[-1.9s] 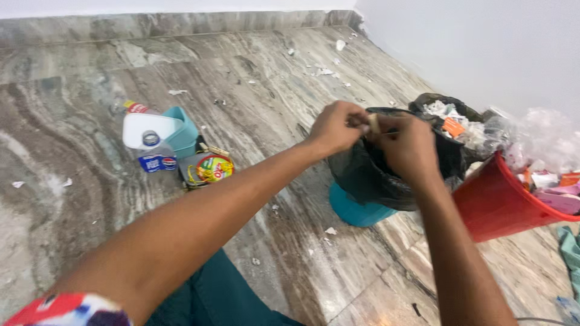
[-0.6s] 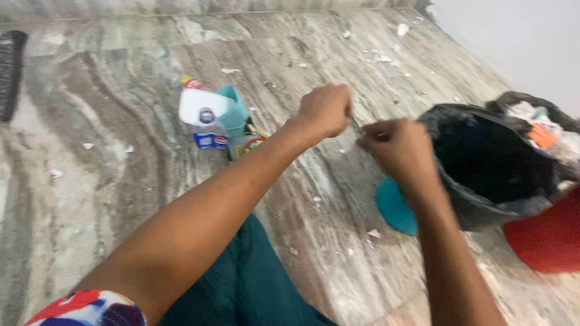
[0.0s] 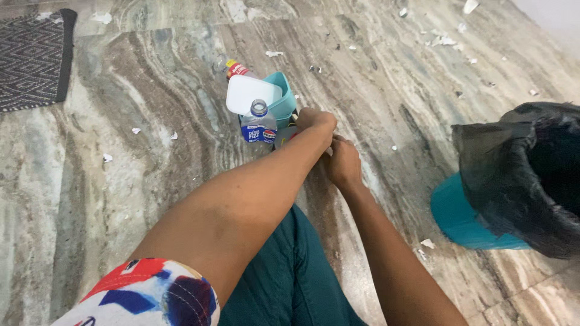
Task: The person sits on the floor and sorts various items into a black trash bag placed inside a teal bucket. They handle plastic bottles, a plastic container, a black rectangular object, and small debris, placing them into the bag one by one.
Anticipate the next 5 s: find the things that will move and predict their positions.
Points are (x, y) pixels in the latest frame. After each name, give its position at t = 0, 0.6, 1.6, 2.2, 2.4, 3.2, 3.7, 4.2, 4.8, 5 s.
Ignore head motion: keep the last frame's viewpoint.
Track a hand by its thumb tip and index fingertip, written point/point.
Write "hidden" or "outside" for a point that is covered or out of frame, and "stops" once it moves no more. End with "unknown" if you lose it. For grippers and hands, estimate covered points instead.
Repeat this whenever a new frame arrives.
round Exo lid with red rim: (311, 155) (311, 155) (311, 155) (311, 155) (311, 155) (311, 155) (281, 147) (326, 160) (511, 157) outside
left hand: (327, 121)/(319, 120) (367, 130)/(359, 128) (566, 179)/(574, 175) (562, 179)/(564, 169) outside (332, 124)/(331, 119) (326, 135)/(310, 122) (327, 125)/(328, 123) (476, 117)/(469, 110) (570, 138)/(565, 129)
right hand: (320, 153)/(321, 140) (368, 141)/(371, 135) outside/(579, 193) (577, 191)/(575, 184) outside (343, 181)/(347, 167) (312, 157)/(327, 146) (332, 153)/(339, 150) (510, 133)/(519, 123) outside

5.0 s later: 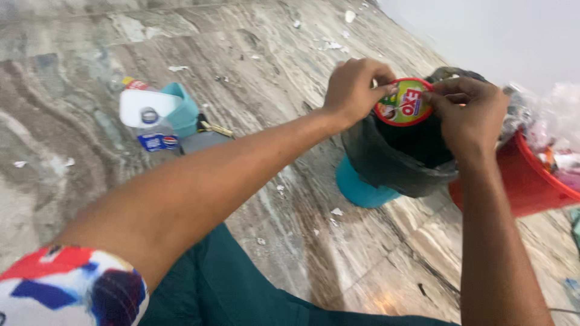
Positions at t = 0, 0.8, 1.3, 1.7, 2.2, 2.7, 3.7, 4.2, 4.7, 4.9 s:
tangled yellow string: hidden hidden (232, 178) (232, 175) (303, 134) (409, 106) hidden hidden hidden hidden
small blue cap: hidden hidden hidden hidden hidden hidden (216, 175) (216, 175) (216, 175) (228, 164)
left hand: (394, 88)/(390, 82) (414, 110)/(418, 105) (229, 170)/(236, 159) (229, 168)/(237, 151) (296, 127)/(297, 128) (398, 106)/(405, 104) (311, 99)/(311, 98) (225, 161)/(231, 155) (223, 161)/(224, 157) (227, 171)/(223, 163)
right hand: (426, 97)/(433, 92) (431, 112)/(428, 108) (248, 176)/(253, 159) (238, 183)/(237, 171) (305, 130)/(306, 112) (409, 100)/(422, 78) (380, 89)/(383, 90) (230, 172)/(229, 159) (221, 167)/(223, 160) (227, 169)/(232, 164)

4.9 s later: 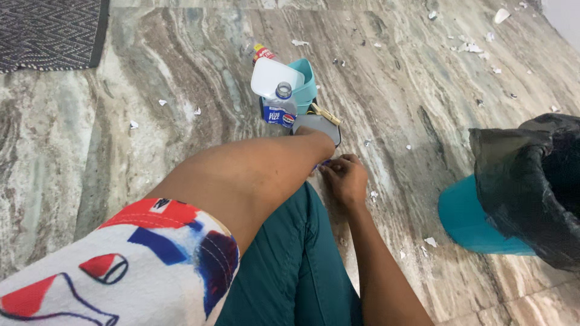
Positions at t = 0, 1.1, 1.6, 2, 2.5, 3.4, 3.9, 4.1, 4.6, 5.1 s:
gray and black rectangular pouch: (317, 127) (317, 127) (317, 127) (317, 127) (317, 127) (317, 127) (317, 127) (317, 127) (317, 127) (306, 136)
small blue cap: (324, 164) (344, 166) (341, 171) (365, 175) outside hidden hidden hidden hidden hidden
small dark blue plastic piece: hidden hidden hidden hidden hidden hidden (375, 148) (415, 129) hidden hidden
left hand: (317, 169)/(313, 159) (325, 175)/(335, 156) (328, 175)/(342, 157) (357, 176)/(356, 176) (576, 172)/(579, 160) (341, 159)/(345, 157) (376, 140)/(376, 140) (413, 121)/(415, 118) (545, 139)/(547, 136) (333, 163)/(338, 127)
right hand: (322, 169)/(328, 165) (336, 176)/(342, 163) (336, 177)/(346, 174) (361, 176)/(364, 173) (575, 174)/outside (356, 167)/(359, 152) (369, 149)/(377, 137) (410, 127)/(417, 128) outside (414, 162)/(413, 166)

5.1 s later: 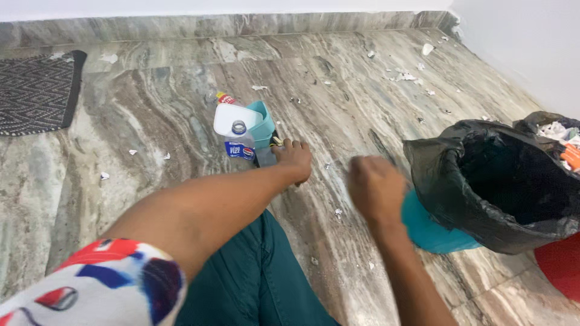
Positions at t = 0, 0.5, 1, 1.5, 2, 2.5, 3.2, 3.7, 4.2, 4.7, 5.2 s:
gray and black rectangular pouch: (269, 157) (273, 151) (347, 155) (405, 170) (411, 194) (420, 193) (445, 189) (564, 178) hidden hidden hidden
left hand: (298, 180)/(299, 147) (302, 160)/(306, 158) (343, 137)/(349, 129) (388, 165)/(398, 153) (393, 173)/(403, 178) (408, 172)/(413, 171) (406, 178)/(418, 168) (494, 178)/(499, 162) (479, 173)/(487, 169) (505, 162)/(510, 157) (458, 138)/(457, 132)
right hand: (354, 167)/(355, 170) (337, 203)/(338, 199) (360, 172)/(378, 154) (406, 171)/(406, 165) (442, 197)/(409, 186) (434, 191)/(420, 181) (436, 193)/(431, 180) (547, 191)/(538, 165) (480, 188)/(474, 183) (502, 176)/(500, 172) (463, 144)/(481, 145)

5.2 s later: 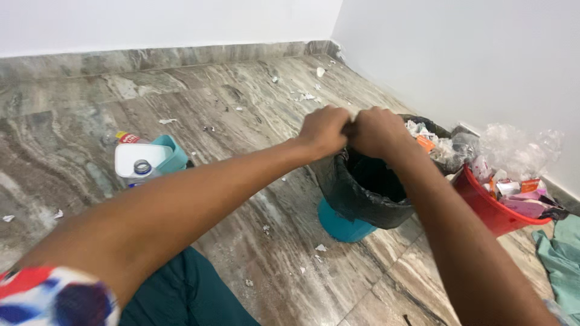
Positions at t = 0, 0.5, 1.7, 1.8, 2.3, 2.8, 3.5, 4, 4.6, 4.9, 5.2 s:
wooden clothespin: (217, 169) (217, 169) (232, 154) (233, 153) (307, 142) (388, 168) hidden hidden hidden hidden hidden
tangled yellow string: (206, 184) (206, 184) (206, 184) (206, 184) (206, 184) hidden hidden hidden hidden hidden (230, 172)
left hand: (344, 133)/(343, 128) (249, 163)/(249, 160) (222, 157)/(220, 155) (228, 153)/(224, 148) (300, 141)/(300, 139) (395, 149)/(392, 150) (379, 150)/(378, 148) (375, 124)/(380, 120) (207, 163)/(209, 164) (215, 162)/(214, 161) (220, 163)/(222, 163)
right hand: (349, 137)/(363, 136) (258, 171)/(261, 166) (237, 165)/(237, 161) (239, 159)/(241, 151) (316, 149)/(316, 142) (394, 167)/(394, 161) (374, 168)/(384, 162) (370, 146)/(379, 136) (228, 196)/(228, 168) (221, 183)/(226, 178) (237, 180)/(237, 169)

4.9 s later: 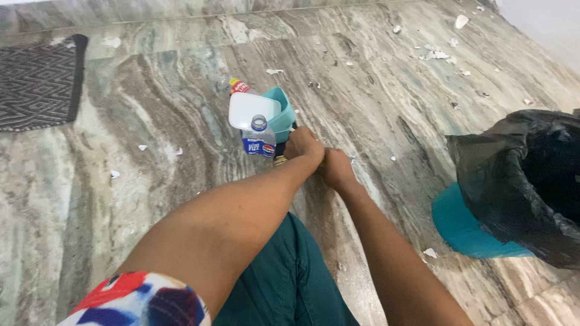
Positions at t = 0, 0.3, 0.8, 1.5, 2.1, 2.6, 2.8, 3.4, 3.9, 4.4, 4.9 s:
tangled yellow string: hidden (331, 157) (378, 153) (452, 178) outside hidden hidden hidden hidden hidden hidden
left hand: (315, 141)/(312, 139) (319, 143)/(320, 142) (340, 170)/(337, 171) (422, 170)/(425, 165) (572, 173)/(576, 159) (525, 188)/(537, 176) (524, 190)/(527, 181) (567, 161)/outside (406, 146)/(405, 141) (327, 155)/(326, 153) (375, 187)/(370, 184)
right hand: (315, 164)/(320, 159) (333, 165)/(334, 151) (374, 160)/(385, 143) (421, 182)/(423, 169) outside (544, 186)/(554, 183) (544, 190)/(549, 184) outside (419, 151)/(414, 145) (321, 184)/(326, 176) (394, 200)/(392, 198)

